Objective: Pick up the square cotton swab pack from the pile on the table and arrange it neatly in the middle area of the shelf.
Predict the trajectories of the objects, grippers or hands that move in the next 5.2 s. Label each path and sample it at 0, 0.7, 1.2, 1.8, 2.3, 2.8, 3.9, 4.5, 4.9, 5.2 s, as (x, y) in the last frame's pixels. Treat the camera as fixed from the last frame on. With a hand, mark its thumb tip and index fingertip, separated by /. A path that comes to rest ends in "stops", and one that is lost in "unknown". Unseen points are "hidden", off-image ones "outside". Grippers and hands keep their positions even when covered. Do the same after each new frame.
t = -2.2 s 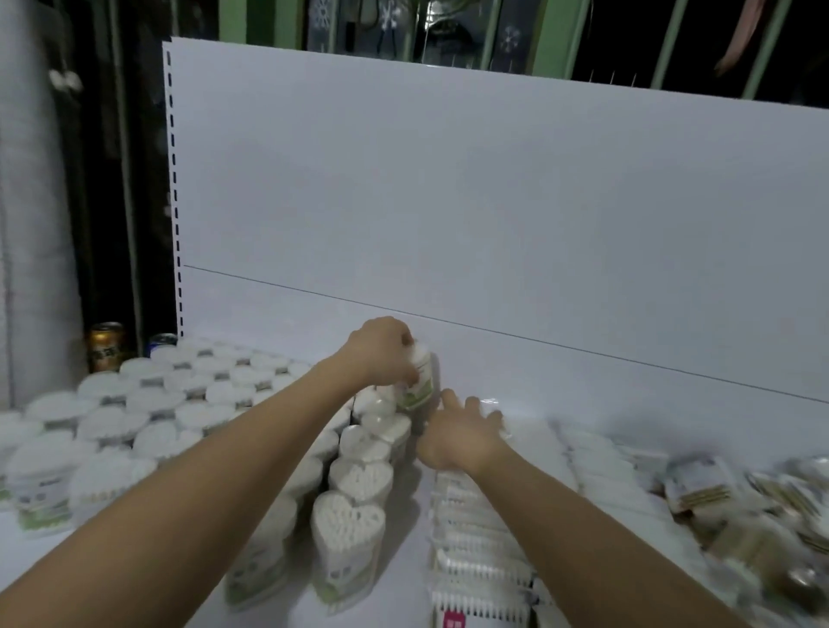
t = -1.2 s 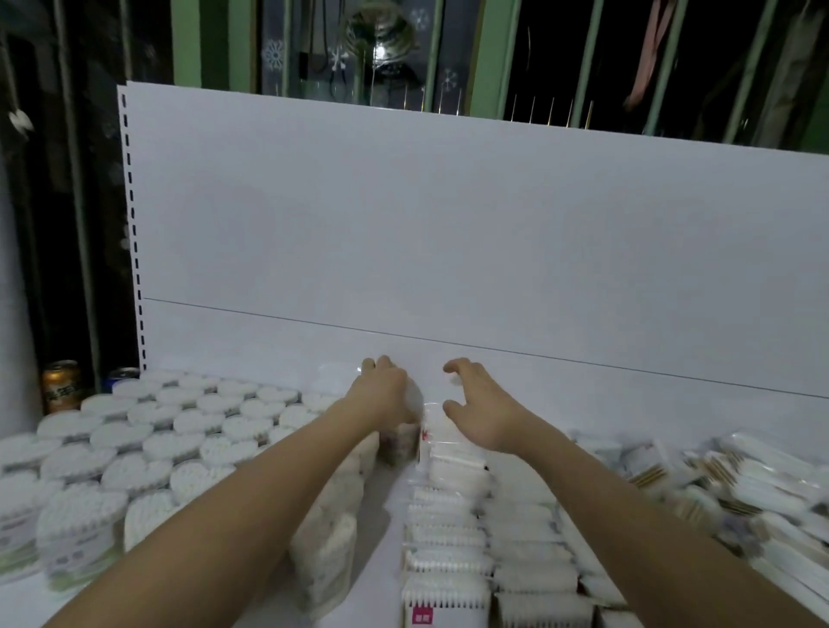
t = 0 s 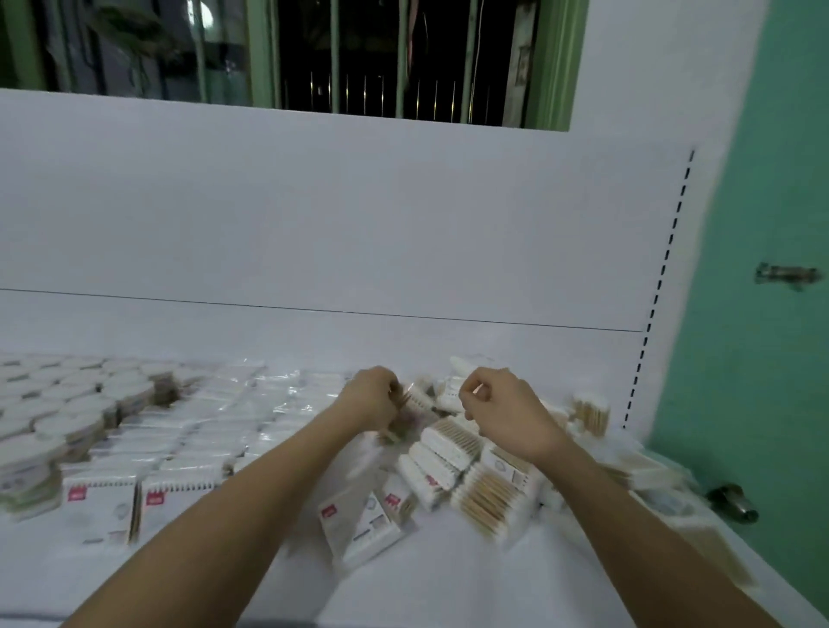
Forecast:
cotton swab tub with green label: (407, 407) (276, 375) (140, 352) (176, 394) hidden hidden hidden hidden hidden hidden
cotton swab tub with green label: (589, 414) (589, 414) (589, 414) (589, 414) (589, 414) (589, 414) (589, 414) (600, 410) (585, 406) (604, 352)
left hand: (400, 411)/(393, 404) (270, 356)/(279, 338) (133, 347)/(145, 317) (168, 398)/(185, 379) (243, 348)/(253, 329) (432, 383)/(430, 371) (449, 502)/(445, 463) (604, 393)/(590, 369) (612, 411)/(585, 394) (636, 364)/(603, 337)
right hand: (465, 393)/(461, 404) (271, 396)/(294, 360) (246, 371)/(253, 375) (242, 361)/(250, 373) (299, 354)/(304, 366) (541, 372)/(537, 386) (534, 505)/(526, 508) (670, 421)/(668, 427) (646, 409)/(643, 416) (636, 357)/(624, 366)

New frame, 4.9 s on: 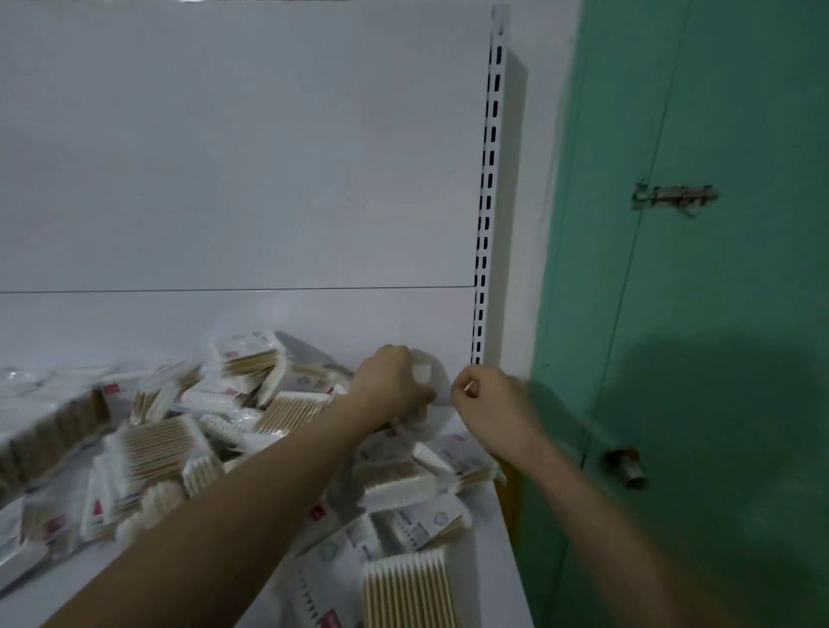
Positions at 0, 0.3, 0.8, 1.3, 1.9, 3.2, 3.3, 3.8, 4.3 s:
cotton swab tub with green label: (418, 382) (379, 321) outside outside outside hidden hidden hidden hidden
left hand: (432, 391)/(409, 370) (398, 339)/(359, 305) outside outside outside outside outside (118, 486)/(117, 417) outside/(69, 404)
right hand: (457, 388)/(452, 398) (404, 329)/(404, 340) outside outside outside (23, 467)/(10, 492) (58, 489)/(41, 516) (147, 443)/(151, 454) (100, 423)/(101, 395)

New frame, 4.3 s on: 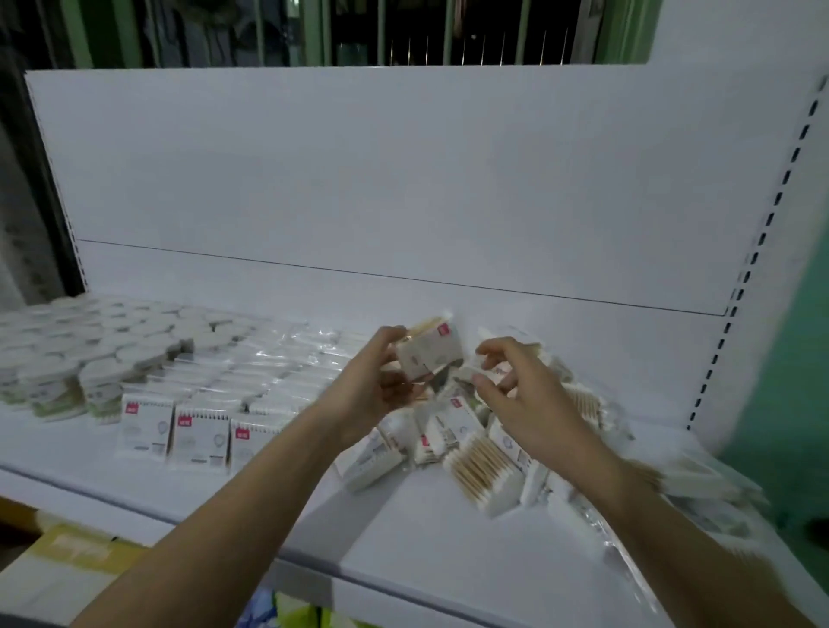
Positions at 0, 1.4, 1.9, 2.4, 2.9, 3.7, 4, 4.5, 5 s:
square cotton swab pack with red logo: (429, 347) (389, 319) (395, 363) (403, 363) hidden hidden hidden hidden hidden
cotton swab tub with green and purple label: hidden hidden hidden hidden (498, 417) (458, 333) (374, 318) (182, 312) (171, 340)
left hand: (410, 334)/(428, 355) (385, 316)/(395, 302) (393, 358)/(401, 340) (408, 349)/(411, 342) (470, 350)/(467, 334) (454, 322)/(444, 332) (363, 293)/(385, 328) (175, 313)/(186, 273) (165, 333)/(187, 303)
right hand: (474, 372)/(475, 352) (400, 376)/(414, 382) (433, 380)/(447, 391) (434, 380)/(440, 388) (492, 313)/(482, 322) (463, 346)/(476, 315) (386, 321)/(390, 299) (213, 302)/(200, 294) (196, 287)/(186, 277)

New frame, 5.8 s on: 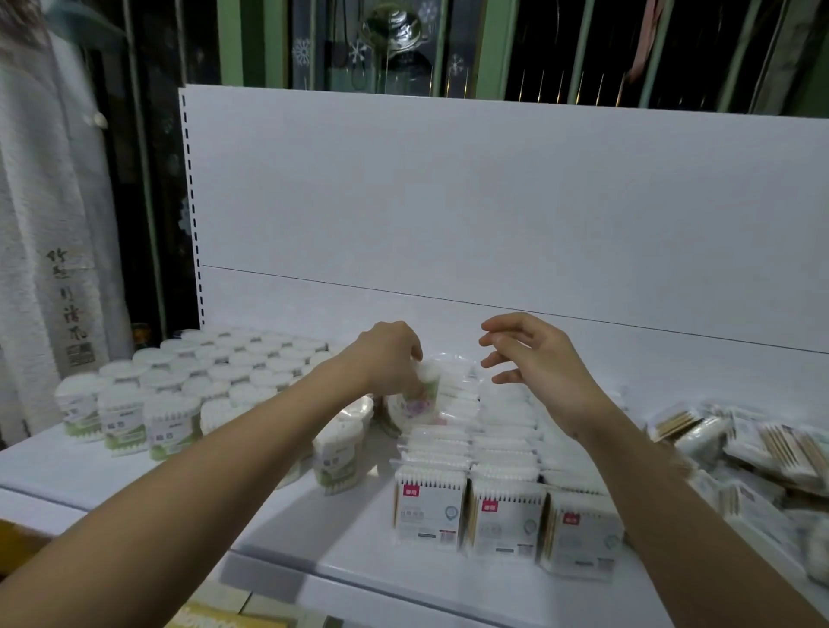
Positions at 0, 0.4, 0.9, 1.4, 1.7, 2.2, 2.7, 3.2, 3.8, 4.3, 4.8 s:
cotton swab tub with green and purple label: (413, 395) (391, 420) hidden hidden hidden hidden hidden hidden hidden hidden hidden
square cotton swab pack with red logo: (657, 529) (657, 529) (657, 529) (693, 527) (718, 525) (774, 515) (785, 514) (637, 423) (678, 441) (678, 441) hidden
square cotton swab pack with red logo: (703, 507) (703, 507) (703, 507) (703, 507) (703, 507) (703, 507) (703, 507) (703, 507) (703, 507) (705, 502) (719, 449)
left hand: (412, 381)/(422, 354) (394, 404)/(401, 380) (524, 368)/(525, 325) (718, 546)/(666, 482) (764, 546)/(696, 473) (798, 556)/(735, 463) (763, 484)/(754, 470) (622, 407)/(623, 397) (676, 390)/(670, 376) (712, 494)/(688, 494) (726, 456)/(694, 418)
right hand: (501, 339)/(483, 329) (495, 356)/(476, 348) (616, 394)/(621, 417) (738, 501)/(732, 504) (742, 514)/(743, 528) (794, 505)/(794, 495) (786, 506)/(806, 498) (736, 385)/(724, 381) (716, 402)/(702, 404) (722, 437)/(708, 442) (722, 429)/(715, 422)

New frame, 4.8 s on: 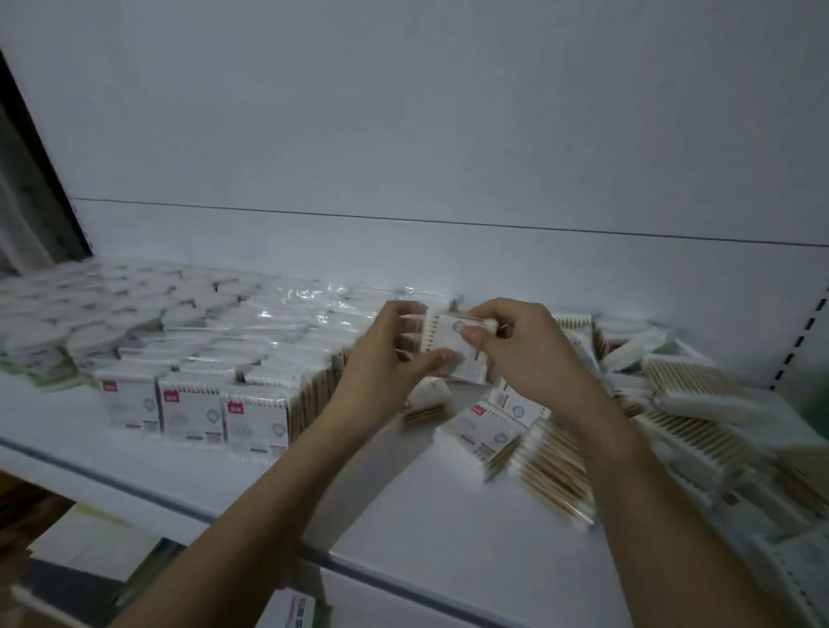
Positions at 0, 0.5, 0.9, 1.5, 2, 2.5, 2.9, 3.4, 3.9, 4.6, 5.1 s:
square cotton swab pack with red logo: (456, 346) (410, 333) (415, 339) (411, 340) (407, 340) hidden hidden hidden hidden hidden hidden
square cotton swab pack with red logo: (426, 401) (426, 401) (426, 401) (426, 401) (434, 394) (435, 349) (439, 354) (404, 349) hidden hidden hidden
square cotton swab pack with red logo: (478, 438) (478, 438) (478, 438) (478, 438) (478, 438) (478, 438) (478, 438) (478, 438) (478, 438) (429, 392) (426, 413)
left hand: (449, 351)/(427, 314) (403, 312)/(408, 297) (408, 319)/(418, 314) (447, 346)/(445, 337) (454, 409)/(425, 354) (443, 366)/(436, 304) (429, 339)/(425, 311) (399, 340)/(408, 312) (450, 350)/(449, 336) (434, 398)/(413, 360) (427, 391)/(409, 327)
right hand: (463, 324)/(460, 317) (499, 315)/(487, 323) (504, 322)/(482, 320) (487, 325)/(471, 332) (467, 360)/(451, 363) (453, 350)/(445, 329) (455, 377)/(456, 357) (474, 337)/(469, 338) (504, 351)/(511, 338) (483, 321)/(484, 306) (440, 391)/(427, 380)

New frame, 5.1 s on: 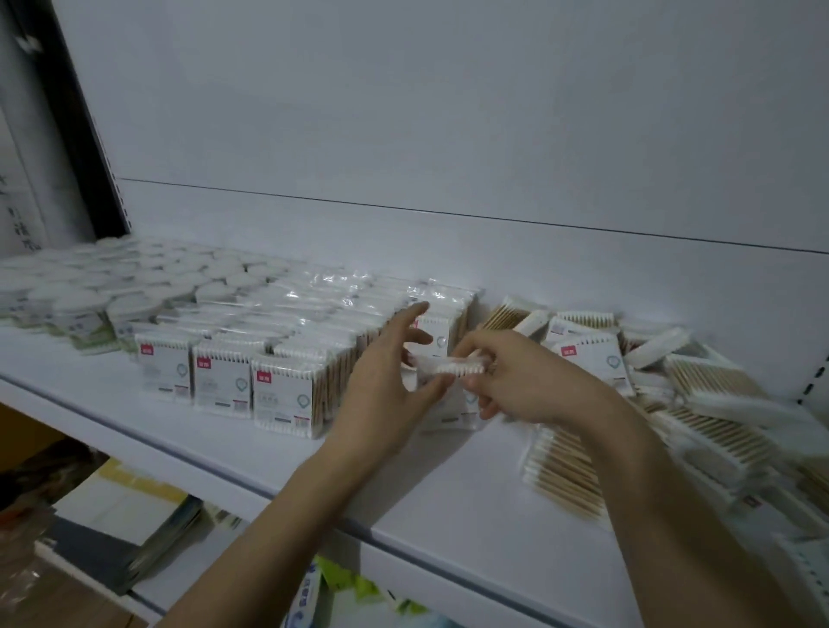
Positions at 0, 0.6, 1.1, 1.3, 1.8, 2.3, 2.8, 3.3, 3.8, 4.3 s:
square cotton swab pack with red logo: (449, 390) (418, 348) (418, 354) (418, 354) (418, 354) hidden hidden hidden hidden hidden
cotton swab container with green label: (566, 474) (566, 474) (566, 474) (566, 474) (565, 450) (410, 346) (188, 275) (121, 263) (167, 309) (173, 322)
left hand: (448, 373)/(435, 310) (404, 332)/(416, 313) (447, 323)/(455, 298) (521, 383)/(517, 369) (565, 502)/(559, 419) (380, 336)/(418, 380) (143, 276)/(155, 237) (115, 260)/(141, 227) (167, 302)/(196, 269) (179, 297)/(200, 251)
right hand: (461, 375)/(449, 364) (472, 340)/(479, 350) (506, 313)/(501, 331) (558, 313)/(556, 334) (630, 412)/(624, 430) (468, 331)/(459, 293) (247, 294)/(249, 279) (194, 233)/(192, 238) (151, 215)/(148, 215) (243, 272)/(242, 287)

